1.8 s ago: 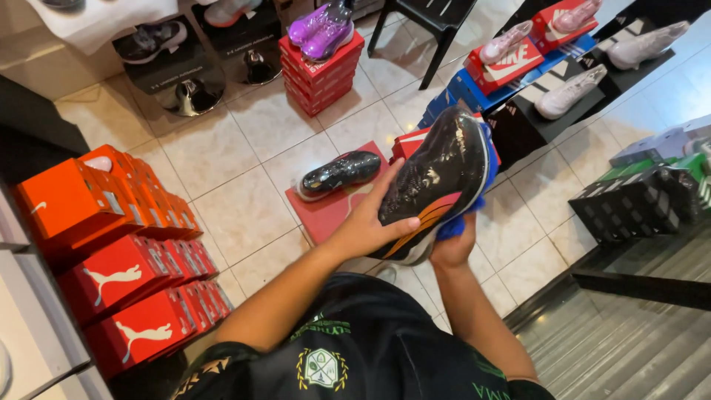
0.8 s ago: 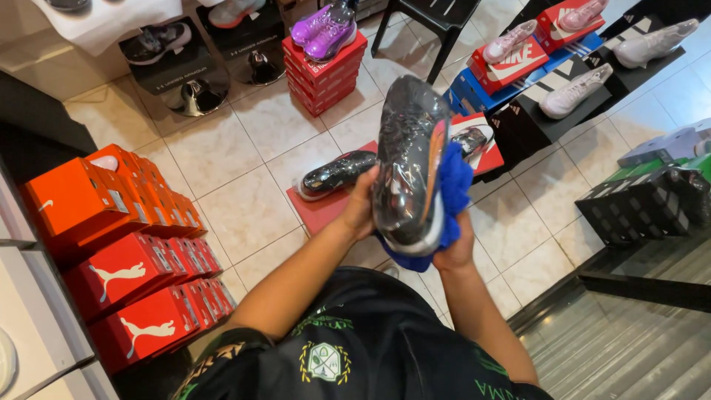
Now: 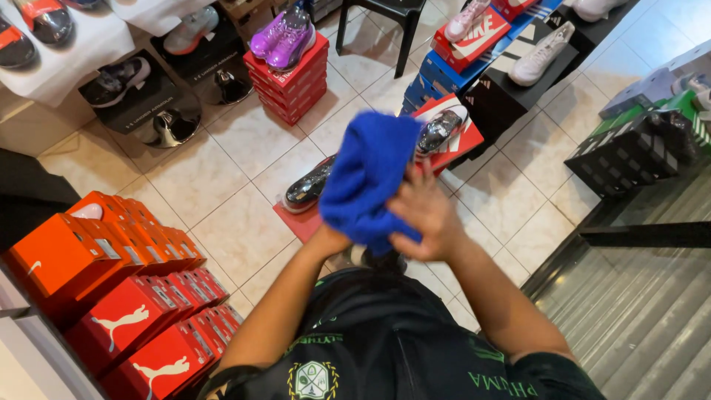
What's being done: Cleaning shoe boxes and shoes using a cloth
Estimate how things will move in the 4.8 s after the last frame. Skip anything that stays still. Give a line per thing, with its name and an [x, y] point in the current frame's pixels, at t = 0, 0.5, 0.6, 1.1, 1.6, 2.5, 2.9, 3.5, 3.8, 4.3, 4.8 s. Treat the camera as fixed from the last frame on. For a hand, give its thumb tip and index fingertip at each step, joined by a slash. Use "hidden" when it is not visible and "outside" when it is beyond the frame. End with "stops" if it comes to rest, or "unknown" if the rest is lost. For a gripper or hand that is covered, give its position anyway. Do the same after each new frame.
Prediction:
blue cloth: [369, 176] [347, 193] [378, 194] [418, 161] [375, 137] [359, 264] [389, 264] [301, 308] [272, 328] [201, 345] [185, 354]
black wrapped shoe with orange stripe: [380, 253] [298, 123] [293, 129] [360, 174] [359, 210] [280, 235] [326, 289] [254, 306] [212, 351] [175, 365] [167, 372]
left hand: [365, 207]/[363, 180] [338, 176]/[306, 148] [315, 170]/[287, 153] [336, 178]/[336, 150] [363, 238]/[345, 178] [252, 266]/[256, 218] [301, 332]/[295, 280] outside/[197, 381] [196, 359]/[189, 371] [158, 377]/[153, 399] [152, 384]/[157, 397]
right hand: [379, 237]/[373, 197] [368, 239]/[369, 227] [381, 233]/[380, 222] [411, 202]/[425, 171] [386, 153]/[389, 123] [381, 237]/[364, 250] [366, 240]/[359, 238] [284, 279]/[279, 279] [258, 318]/[247, 316] [195, 343]/[183, 334] [181, 360]/[167, 346]

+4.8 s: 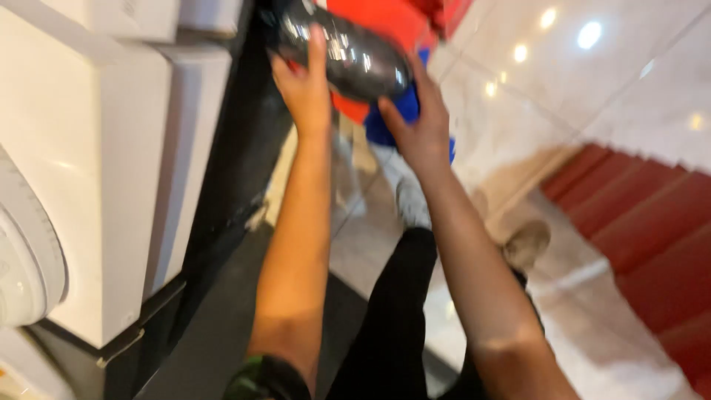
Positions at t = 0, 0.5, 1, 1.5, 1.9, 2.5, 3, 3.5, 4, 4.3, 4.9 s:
blue cloth: [398, 114] [387, 111] [454, 200] outside outside hidden hidden hidden outside outside [445, 147]
black wrapped shoe with orange stripe: [344, 53] [343, 41] [312, 43] [317, 105] stops
black wrapped shoe with white Puma logo: outside outside outside outside outside hidden hidden hidden outside outside [384, 64]
left hand: [319, 39]/[292, 40] [310, 25]/[261, 24] [295, 49]/[253, 46] outside outside unknown
right hand: [381, 105]/[413, 58] [379, 97]/[402, 45] [457, 205]/[474, 174] outside outside unknown

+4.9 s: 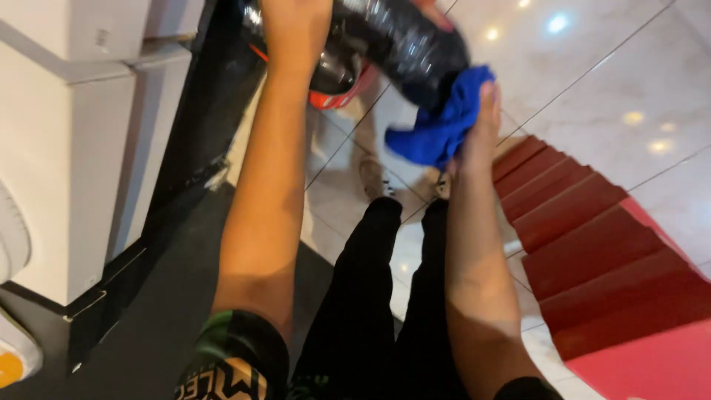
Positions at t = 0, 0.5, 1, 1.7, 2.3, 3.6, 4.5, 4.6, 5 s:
blue cloth: [444, 124] [431, 81] [410, 80] [403, 87] [499, 268] outside outside outside outside
black wrapped shoe with white Puma logo: [400, 39] [406, 45] [362, 37] [361, 31] outside stops
left hand: [342, 19]/outside [327, 9]/[318, 9] [348, 13]/outside [324, 60]/[270, 60] [404, 133]/[378, 97] [662, 340]/[684, 314] [679, 349]/[693, 315] [690, 355]/[697, 315] [704, 354]/[706, 309]
right hand: [490, 89]/[476, 71] [448, 62]/[452, 40] [418, 62]/[428, 39] [400, 84]/[416, 43] [532, 298]/[552, 253] outside outside outside outside

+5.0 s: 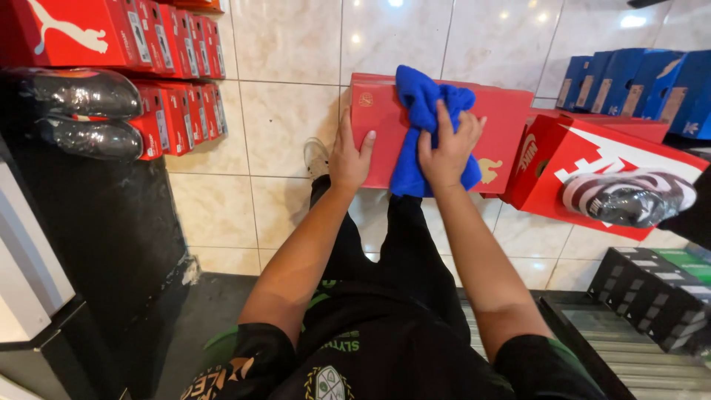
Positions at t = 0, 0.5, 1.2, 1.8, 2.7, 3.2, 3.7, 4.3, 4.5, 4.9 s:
blue cloth: [428, 124] [398, 135] [421, 167] stops
red Nike shoe box: [609, 176] [609, 176] [585, 179] [635, 193] [277, 114] [99, 62] [88, 50] [30, 66] [41, 74] [77, 92]
black and white wrapped sneaker: [628, 199] [628, 199] [599, 187] [642, 207] [295, 127] [108, 66] [77, 43] outside outside hidden
left hand: [373, 132]/[347, 107] [365, 133]/[338, 114] [558, 166]/[515, 132] [590, 175]/[560, 132] [201, 133]/[176, 103] [43, 77]/[21, 57] [6, 61]/[20, 56] [16, 104]/outside [18, 79]/outside [32, 96]/outside
right hand: [422, 131]/[436, 102] [405, 171]/[410, 137] [666, 194]/[666, 191] [688, 206]/[674, 201] [370, 102]/[379, 99] [171, 49]/[211, 51] [134, 31]/[171, 34] [65, 48]/[122, 18] [69, 42]/[106, 15] [100, 89]/[100, 71]

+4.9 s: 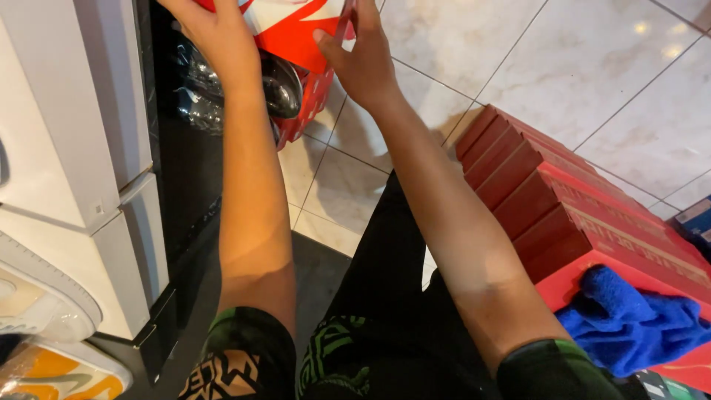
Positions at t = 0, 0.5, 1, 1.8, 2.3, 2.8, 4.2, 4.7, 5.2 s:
blue cloth: [628, 324] [628, 324] [628, 324] [628, 324] [600, 260] [623, 231] [644, 248] [576, 259] [453, 208]
red Nike shoe box: [294, 28] [296, 28] [276, 24] hidden hidden hidden hidden hidden hidden
left hand: outside outside outside [513, 295]/[520, 268] [529, 245]/[530, 209] [528, 237]/[546, 203] [527, 187]/[546, 151] [519, 184]/[536, 151] [519, 193]/[538, 156]
right hand: [322, 37]/[339, 21] [323, 35]/[339, 17] [320, 45]/outside [501, 281]/[526, 258] [529, 248]/[554, 231] [548, 220]/[581, 194] [633, 233]/[670, 224] [587, 256]/[593, 237] [450, 210]/[451, 198]

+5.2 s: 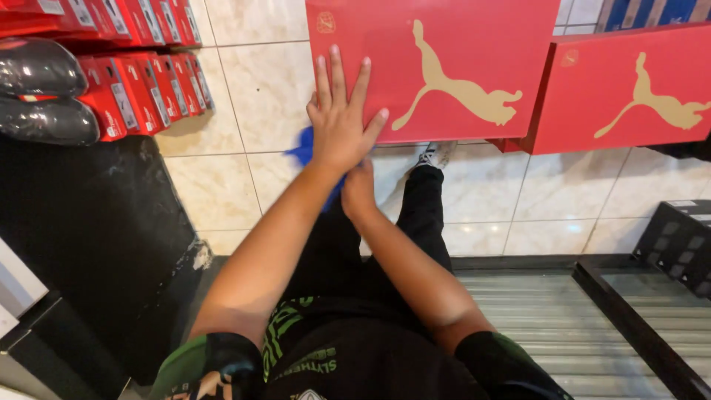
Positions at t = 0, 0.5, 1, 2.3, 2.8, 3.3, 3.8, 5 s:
blue cloth: [314, 161] [313, 173] outside [399, 222] [400, 183] [371, 176] [268, 158] [184, 288]
red Puma shoe box with gold logo: [433, 69] [433, 69] [433, 69] [404, 138] [392, 139] [414, 147] [405, 85] [277, 223]
left hand: [386, 110]/[364, 60] [293, 189]/[291, 158] [313, 4]/outside [398, 213]/[425, 190] [420, 185]/[438, 169] [363, 165]/[381, 147] [260, 122]/[254, 119] [187, 264]/[195, 235]
right hand: [345, 170]/[340, 158] [379, 176]/[404, 137] [424, 116]/[467, 59] [505, 211]/[511, 182] [493, 206]/[494, 182] [512, 215]/[514, 189] [495, 116]/[529, 86] [363, 258]/[373, 190]

